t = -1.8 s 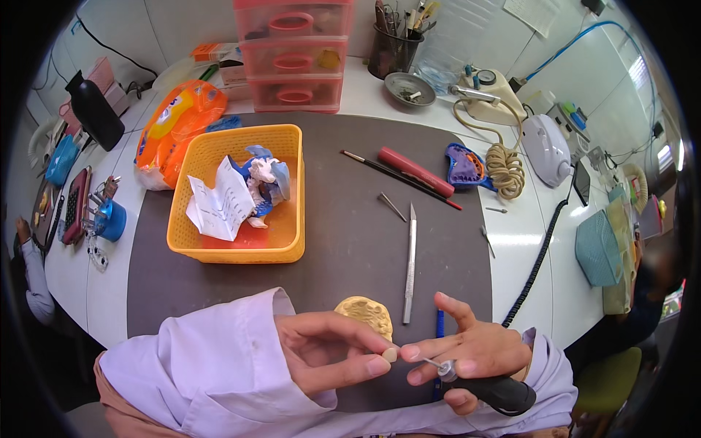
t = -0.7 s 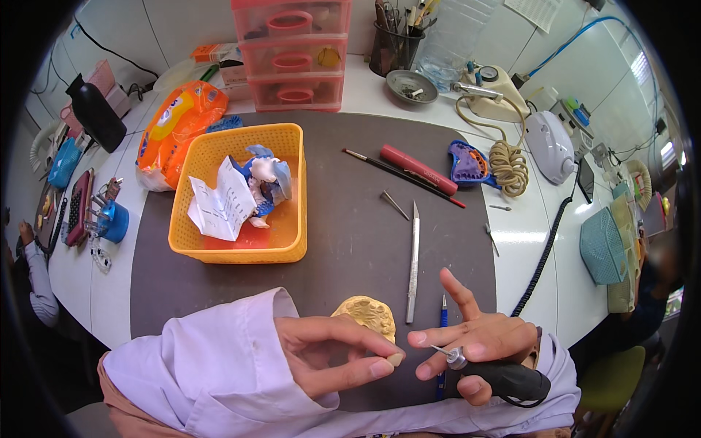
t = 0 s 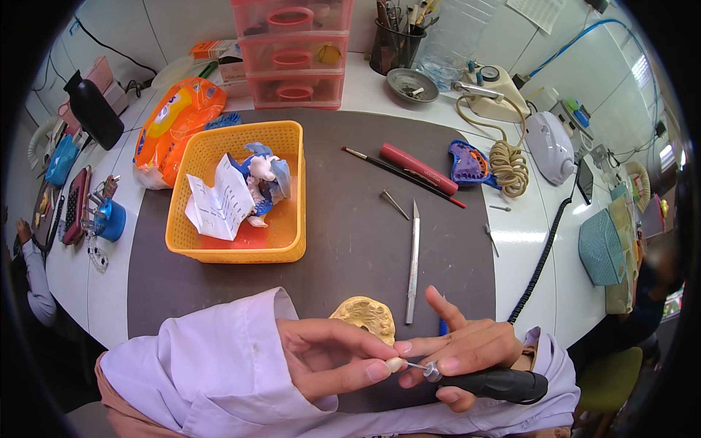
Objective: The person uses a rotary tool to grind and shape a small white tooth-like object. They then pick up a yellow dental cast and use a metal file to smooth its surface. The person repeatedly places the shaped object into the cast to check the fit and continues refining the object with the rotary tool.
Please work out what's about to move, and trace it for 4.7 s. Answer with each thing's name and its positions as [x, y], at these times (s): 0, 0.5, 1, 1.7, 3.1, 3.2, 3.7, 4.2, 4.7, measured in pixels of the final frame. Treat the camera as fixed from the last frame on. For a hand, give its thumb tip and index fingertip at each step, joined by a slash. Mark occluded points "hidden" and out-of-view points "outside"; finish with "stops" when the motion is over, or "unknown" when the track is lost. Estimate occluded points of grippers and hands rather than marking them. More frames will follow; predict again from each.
left hand: [367, 368]/[379, 355] [375, 374]/[386, 357] [374, 376]/[389, 359] [379, 375]/[393, 358] [378, 372]/[396, 357] [377, 370]/[394, 354] [373, 368]/[392, 353] stops
right hand: [434, 393]/[444, 367] [431, 396]/[441, 367] [431, 398]/[434, 370] [427, 401]/[434, 372] [440, 401]/[443, 368] [437, 400]/[438, 372] stops

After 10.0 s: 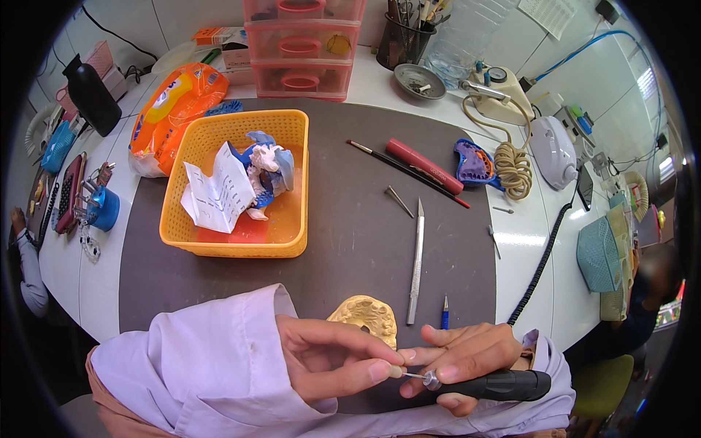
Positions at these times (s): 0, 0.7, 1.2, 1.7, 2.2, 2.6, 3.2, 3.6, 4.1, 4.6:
black rotary tool: [490, 385] [490, 386] [490, 385] [489, 386] [508, 386] [489, 410] [505, 380] [541, 314] [488, 311] [475, 304]
small white tooth piece: [396, 371] [397, 372] [396, 372] [395, 372] [396, 361] [395, 362] [396, 363] [391, 361] [384, 360] [382, 345]
left hand: [372, 365]/[390, 360] [370, 366]/[384, 362] [374, 366]/[394, 361] [373, 367]/[391, 358] [376, 360]/[381, 353] [372, 367]/[376, 351] [380, 365]/[385, 351] [377, 370]/[376, 353] [369, 373]/[367, 349] [367, 355]/[371, 337]
right hand: [428, 406]/[440, 379] [429, 405]/[440, 379] [427, 406]/[439, 380] [425, 409]/[436, 382] [456, 398]/[489, 361] [442, 406]/[470, 393] [459, 371]/[493, 345] [508, 268]/[522, 252] [483, 273]/[476, 262] [484, 271]/[465, 256]

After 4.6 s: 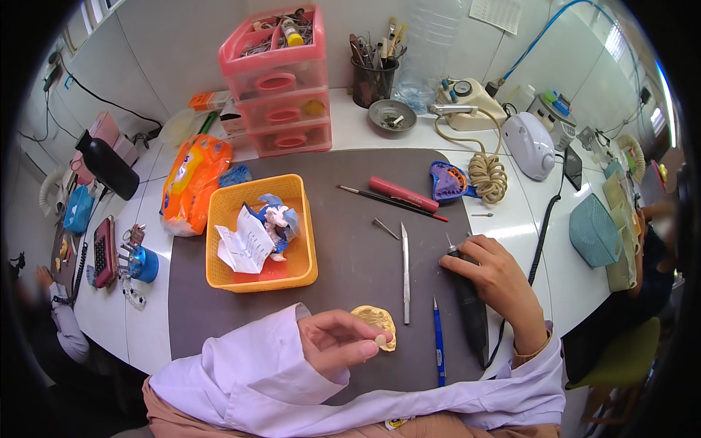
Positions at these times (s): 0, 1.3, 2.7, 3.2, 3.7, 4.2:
yellow dental cast: [373, 325] [373, 325] [365, 326] [364, 330] stops
left hand: [369, 348]/[372, 335] [359, 345]/[360, 333] [361, 340]/[363, 301] [370, 343]/[359, 312] [369, 344]/[352, 319] [369, 347]/[355, 317]
right hand: [469, 271]/[449, 262] [433, 326]/[439, 312] [376, 339]/[385, 316] [378, 345]/[388, 316] [371, 349]/[379, 322] [377, 347]/[380, 328]

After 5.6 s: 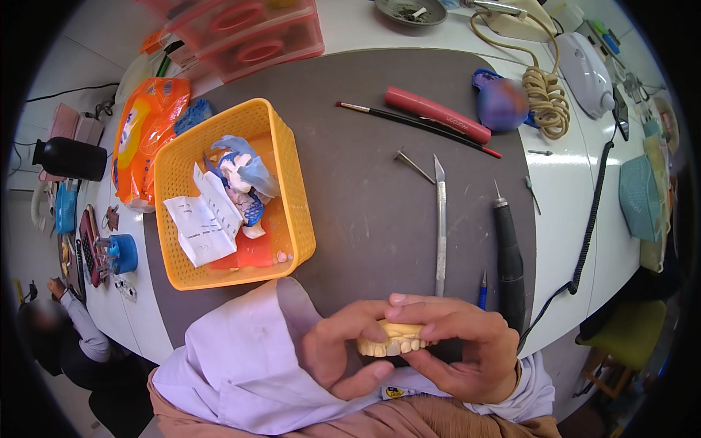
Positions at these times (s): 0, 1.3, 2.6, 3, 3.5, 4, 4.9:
small white tooth piece: [393, 348] [394, 367] [391, 357] [399, 383] [412, 357] [405, 348] [387, 323]
yellow dental cast: [392, 338] [390, 352] [388, 346] [400, 369] [395, 325] [382, 323] [378, 317]
left hand: [396, 365]/[380, 338] [388, 378]/[386, 323] [395, 374]/[378, 328] [387, 378]/[399, 305] [394, 378]/[373, 279] [391, 375]/[355, 279] [389, 353]/[348, 269]
right hand: [402, 351]/[413, 336] [403, 373]/[430, 361] [403, 357]/[411, 334] [409, 366]/[416, 353] [430, 338]/[435, 329] [419, 345]/[416, 336] [403, 348]/[411, 312]

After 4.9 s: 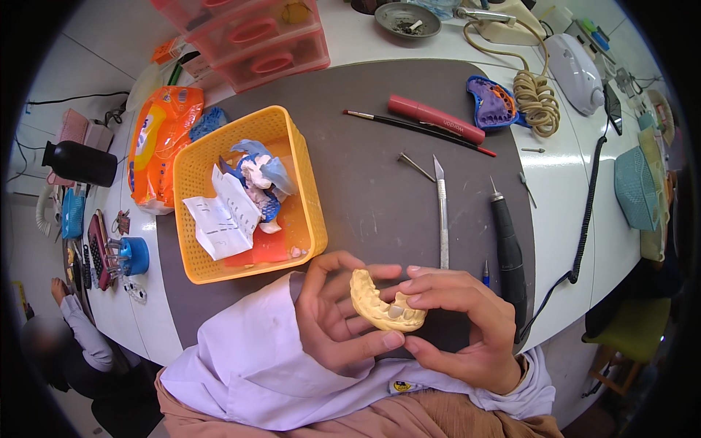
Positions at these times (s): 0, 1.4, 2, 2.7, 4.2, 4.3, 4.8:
small white tooth piece: [395, 311] [394, 302] [393, 301] [397, 306] [396, 303] [394, 298] [394, 293]
yellow dental cast: [387, 306] [388, 304] [389, 305] [389, 312] [395, 305] [398, 302] [408, 305]
left hand: [399, 340]/[357, 263] [394, 333]/[373, 276] [390, 335]/[390, 289] [394, 340]/[389, 295] [384, 329]/[390, 283] [383, 323]/[392, 278] [380, 316]/[401, 278]
right hand: [412, 335]/[418, 297] [418, 320]/[415, 285] [417, 318]/[415, 283] [412, 326]/[411, 287] [417, 320]/[417, 290] [417, 320]/[419, 289] [412, 330]/[421, 293]

